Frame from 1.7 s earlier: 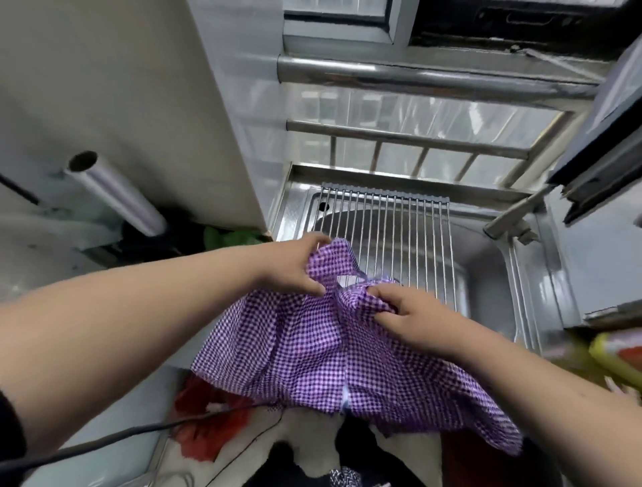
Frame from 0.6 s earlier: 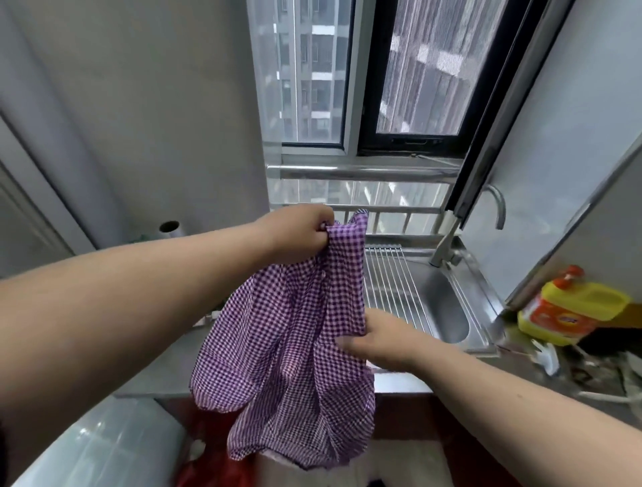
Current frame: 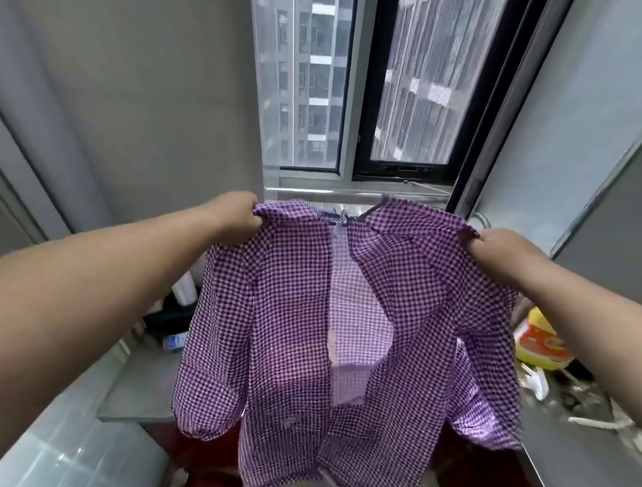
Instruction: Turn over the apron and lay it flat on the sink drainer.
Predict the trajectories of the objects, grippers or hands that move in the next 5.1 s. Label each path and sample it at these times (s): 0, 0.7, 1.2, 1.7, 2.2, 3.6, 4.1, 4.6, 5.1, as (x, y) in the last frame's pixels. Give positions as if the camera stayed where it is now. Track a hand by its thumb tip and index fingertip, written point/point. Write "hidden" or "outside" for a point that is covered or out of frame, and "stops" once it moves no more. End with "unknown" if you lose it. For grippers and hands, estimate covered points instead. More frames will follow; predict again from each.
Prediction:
purple checkered long-sleeved apron: (346, 336) (333, 338) (333, 338) (346, 362) (356, 339) (359, 317) (364, 331) (360, 344) (438, 368)
left hand: (256, 216)/(249, 223) (286, 196)/(292, 214) (277, 206)/(278, 223) (372, 204)/(369, 239) (384, 162)/(388, 193) (297, 185)/(305, 194) (287, 188)/(294, 198) (243, 209)/(251, 206) (307, 243)/(302, 253)
right hand: (457, 231)/(466, 259) (422, 227)/(424, 257) (453, 238)/(447, 246) (400, 231)/(379, 220) (362, 216)/(357, 209) (459, 224)/(444, 235) (490, 202)/(477, 236) (485, 258)/(485, 261) (555, 231)/(554, 265)

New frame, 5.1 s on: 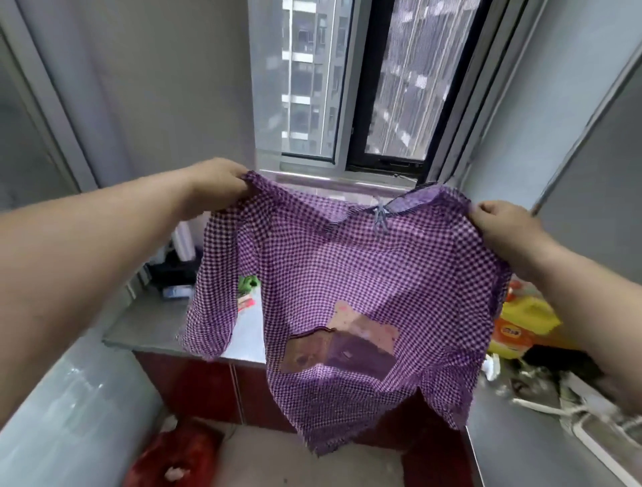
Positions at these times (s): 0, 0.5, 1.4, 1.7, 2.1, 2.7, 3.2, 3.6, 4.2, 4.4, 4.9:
purple checkered long-sleeved apron: (356, 301) (336, 305) (328, 280) (323, 288) (325, 300) (321, 301) (323, 297) (317, 298) (311, 294) (314, 302) (322, 312)
left hand: (263, 193)/(260, 202) (257, 192)/(254, 212) (287, 206)/(298, 210) (292, 218)/(293, 227) (292, 233)/(291, 238) (293, 247)/(290, 242) (265, 285)/(267, 279) (236, 310)/(228, 312) (220, 280)/(226, 277) (246, 331)/(247, 327) (253, 346)/(242, 345)
right hand: (463, 200)/(462, 229) (428, 215)/(427, 235) (378, 231)/(368, 233) (364, 240)/(364, 244) (363, 250)/(366, 252) (311, 299)/(321, 278) (304, 302)/(309, 279) (290, 331)/(302, 299) (290, 332)/(301, 298) (302, 329)/(313, 303) (383, 361)/(390, 375)

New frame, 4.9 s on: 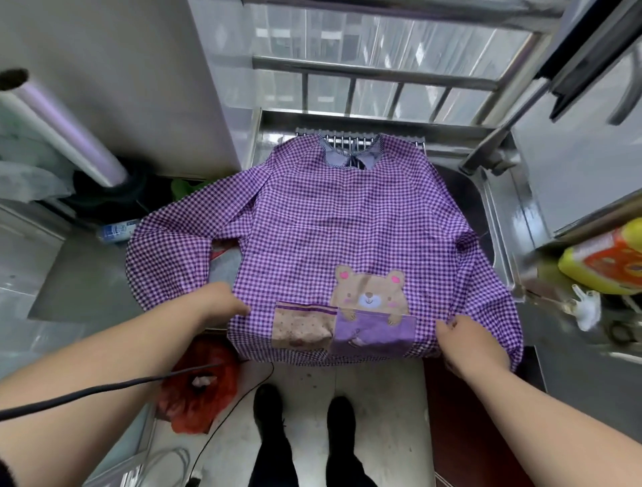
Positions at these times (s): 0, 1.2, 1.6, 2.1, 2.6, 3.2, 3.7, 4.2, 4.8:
left hand: (250, 310)/(236, 304) (334, 314)/(349, 274) (320, 304)/(320, 264) (268, 305)/(254, 308) (248, 277)/(271, 288) (266, 307)/(263, 301) (238, 313)/(221, 295) (242, 316)/(211, 313) (228, 311)/(210, 306)
right hand: (440, 320)/(449, 339) (573, 222)/(581, 220) (446, 320)/(447, 338) (436, 314)/(444, 320) (450, 316)/(448, 315) (453, 308)/(454, 316) (448, 314)/(453, 313) (450, 311)/(455, 310) (456, 312)/(460, 311)

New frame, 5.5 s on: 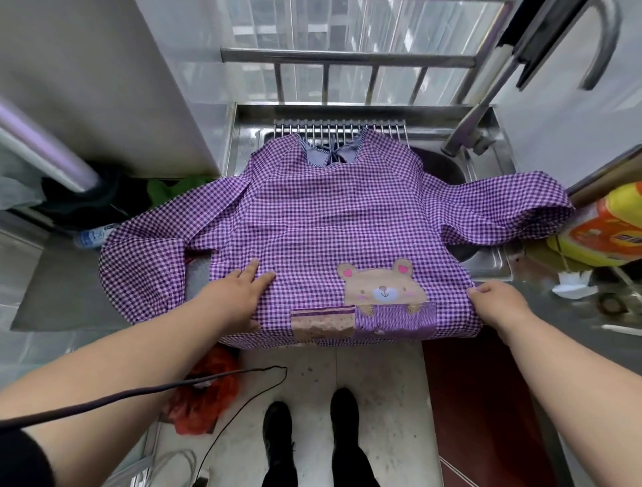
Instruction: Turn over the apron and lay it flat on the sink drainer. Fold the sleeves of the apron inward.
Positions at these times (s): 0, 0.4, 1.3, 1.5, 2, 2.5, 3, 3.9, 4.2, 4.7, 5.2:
purple checkered long-sleeved apron: (336, 241) (340, 240) (340, 239) (340, 239) (328, 230) (325, 223) (330, 224) (324, 205) (335, 213) (341, 220) (346, 224)
left hand: (261, 324)/(272, 266) (269, 315)/(269, 269) (270, 297)/(280, 255) (263, 284)/(272, 246) (208, 239)/(199, 219) (166, 229)/(169, 224) (159, 285)/(148, 236) (250, 161)/(254, 177) (259, 149)/(259, 167) (270, 179)/(303, 161) (297, 212)/(298, 185)
right hand: (468, 289)/(470, 305) (478, 289)/(472, 295) (406, 276)/(408, 246) (389, 271)/(382, 240) (319, 235)/(307, 210) (312, 229)/(304, 210) (313, 233)/(304, 209) (246, 155)/(254, 197) (306, 191)/(308, 192) (397, 171)/(397, 173) (394, 135)/(403, 129)

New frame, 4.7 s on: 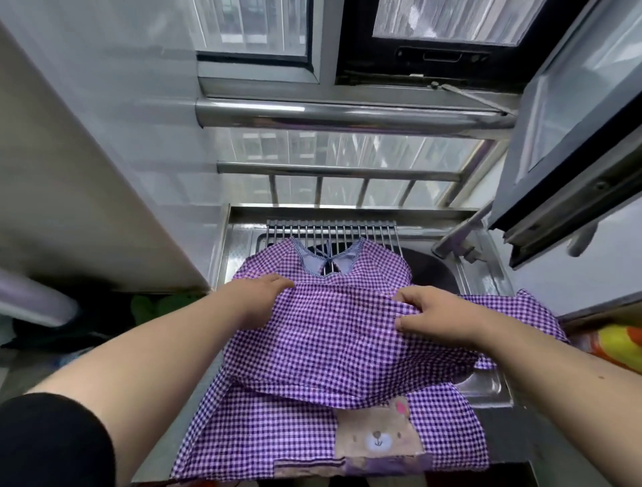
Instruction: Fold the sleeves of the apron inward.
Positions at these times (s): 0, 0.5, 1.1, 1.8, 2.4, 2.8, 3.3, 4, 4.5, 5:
purple checkered long-sleeved apron: (336, 356) (340, 350) (337, 350) (340, 352) (350, 354) (347, 357) (345, 357) (332, 360) (336, 363) (327, 361)
left hand: (262, 304)/(296, 280) (290, 335)/(290, 299) (281, 344)/(272, 290) (302, 356)/(304, 294) (360, 325)/(368, 288) (363, 325)/(367, 295) (414, 301)/(395, 274) (360, 313)/(371, 299) (361, 278)/(358, 284) (361, 299)/(327, 264)
right hand: (394, 323)/(393, 319) (388, 266)/(397, 254) (423, 296)/(430, 293) (384, 329)/(391, 291) (489, 344)/(518, 344) (522, 323)/(526, 357) (404, 297)/(409, 304) (398, 303)/(369, 312) (400, 287)/(411, 286) (343, 337)/(332, 301)

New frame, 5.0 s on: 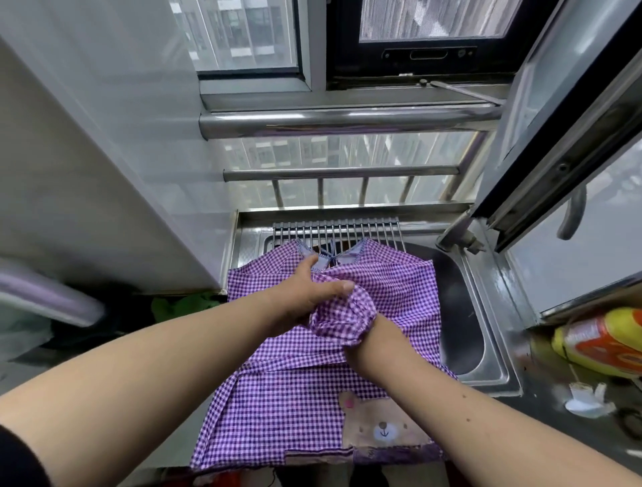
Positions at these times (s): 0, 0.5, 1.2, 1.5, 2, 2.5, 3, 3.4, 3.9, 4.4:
purple checkered long-sleeved apron: (329, 351) (325, 351) (327, 349) (326, 348) (331, 347) (335, 347) (336, 344) (335, 344) (336, 341) (339, 320)
left hand: (355, 289)/(326, 260) (317, 297)/(315, 318) (301, 366)/(300, 366) (298, 315)/(287, 326) (258, 296)/(267, 283) (254, 314)/(241, 286) (265, 299)/(259, 260) (265, 290)/(252, 283) (258, 283)/(262, 285) (262, 248)/(263, 252)
right hand: (344, 329)/(332, 295) (317, 329)/(307, 323) (334, 332)/(326, 328) (339, 369)/(333, 350) (372, 338)/(365, 310) (408, 296)/(409, 284) (415, 279)/(411, 272) (411, 276)/(420, 262) (416, 264)/(417, 265) (416, 239)/(417, 244)

